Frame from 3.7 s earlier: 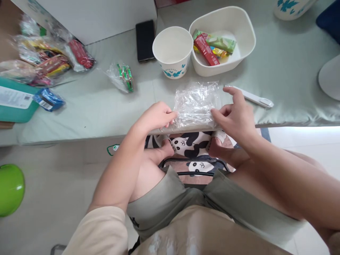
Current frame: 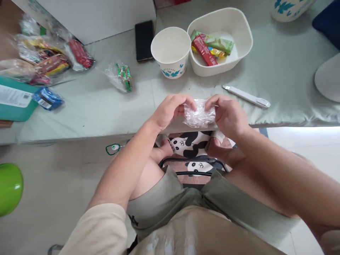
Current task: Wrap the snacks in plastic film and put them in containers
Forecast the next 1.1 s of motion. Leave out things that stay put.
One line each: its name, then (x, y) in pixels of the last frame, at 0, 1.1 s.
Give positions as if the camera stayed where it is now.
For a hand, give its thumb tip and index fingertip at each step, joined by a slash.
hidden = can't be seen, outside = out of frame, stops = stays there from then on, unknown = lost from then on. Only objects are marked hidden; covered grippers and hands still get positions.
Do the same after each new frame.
clear plastic film: (199, 113) (182, 46)
left hand: (194, 101)/(194, 110) (178, 55)/(182, 52)
right hand: (209, 101)/(206, 111) (193, 85)/(195, 60)

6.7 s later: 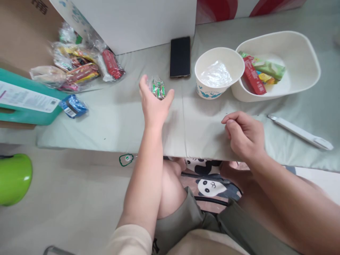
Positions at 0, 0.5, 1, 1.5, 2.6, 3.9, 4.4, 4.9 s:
clear plastic film: (162, 93) (170, 91) (229, 111) (253, 139) (257, 112) (246, 124) (237, 121) (241, 123)
green cracker packets: (163, 92) (168, 93) (215, 105) (253, 131) (242, 107) (233, 120) (223, 116) (224, 118)
white utility knife: (300, 132) (300, 132) (301, 115) (309, 123) (262, 132) (278, 114) (295, 122) (295, 122)
right hand: (227, 121)/(222, 125) (272, 122)/(262, 122) (290, 120)/(289, 118) (271, 136)/(276, 122) (253, 120)/(246, 138) (281, 116)/(268, 109) (255, 130)/(247, 134) (260, 131)/(251, 135)

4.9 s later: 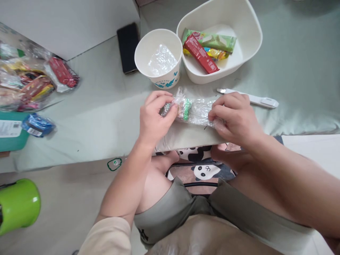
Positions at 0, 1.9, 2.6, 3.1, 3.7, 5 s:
clear plastic film: (195, 111) (189, 131) (192, 136) (175, 129) (183, 134) (183, 134)
green cracker packets: (181, 109) (186, 117) (186, 117) (183, 118) (185, 115) (193, 109)
left hand: (174, 105)/(176, 105) (160, 144)/(161, 147) (174, 132)/(177, 111) (148, 90)/(140, 94) (171, 121)/(177, 109) (178, 123)/(181, 101)
right hand: (215, 115)/(209, 121) (216, 140)/(220, 146) (205, 123)/(196, 100) (189, 127)/(177, 114) (193, 125)/(181, 108) (188, 116)/(185, 103)

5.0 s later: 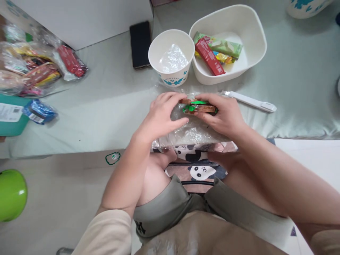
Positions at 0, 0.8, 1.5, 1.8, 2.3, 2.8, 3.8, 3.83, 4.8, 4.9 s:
clear plastic film: (192, 127) (196, 127) (206, 122) (200, 123) (199, 123) (197, 131) (215, 126) (216, 126) (213, 125) (210, 124)
green cracker packets: (198, 107) (209, 96) (232, 48) stops
left hand: (182, 119)/(187, 98) (187, 118)/(189, 85) (185, 118)/(191, 100) (186, 116)/(195, 100) (178, 153)/(194, 136) (163, 132)/(176, 127) (174, 132)/(177, 135) (173, 133)/(175, 138) (157, 112)/(154, 122) (154, 106)/(154, 116)
right hand: (194, 112)/(192, 100) (204, 109)/(207, 88) (259, 71)/(249, 50) (208, 123)/(199, 106) (213, 119)/(208, 100) (219, 163)/(210, 145) (255, 137)/(257, 148) (256, 135)/(258, 147) (257, 113)/(249, 125) (257, 113)/(248, 125)

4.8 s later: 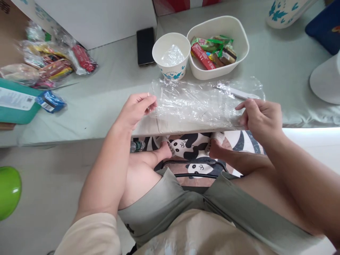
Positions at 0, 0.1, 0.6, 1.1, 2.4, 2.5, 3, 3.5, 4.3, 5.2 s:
clear plastic film: (202, 103) (199, 102) (193, 112) (196, 114) (207, 140) (206, 144) (223, 163) (203, 126) (210, 116) (195, 116)
left hand: (157, 99)/(154, 108) (154, 92)/(154, 102) (155, 106)/(154, 113) (158, 108)/(151, 110) (173, 135)/(187, 121) (178, 146)/(196, 122) (191, 118)/(200, 116) (183, 124)/(190, 116) (195, 131)/(189, 137) (178, 135)/(179, 141)
right hand: (242, 101)/(236, 112) (242, 101)/(235, 112) (230, 114)/(230, 103) (236, 113)/(254, 92) (218, 147)/(222, 150) (223, 148)/(229, 153) (228, 129)/(231, 132) (213, 130)/(216, 130) (220, 120)/(224, 119) (206, 129)/(205, 120)

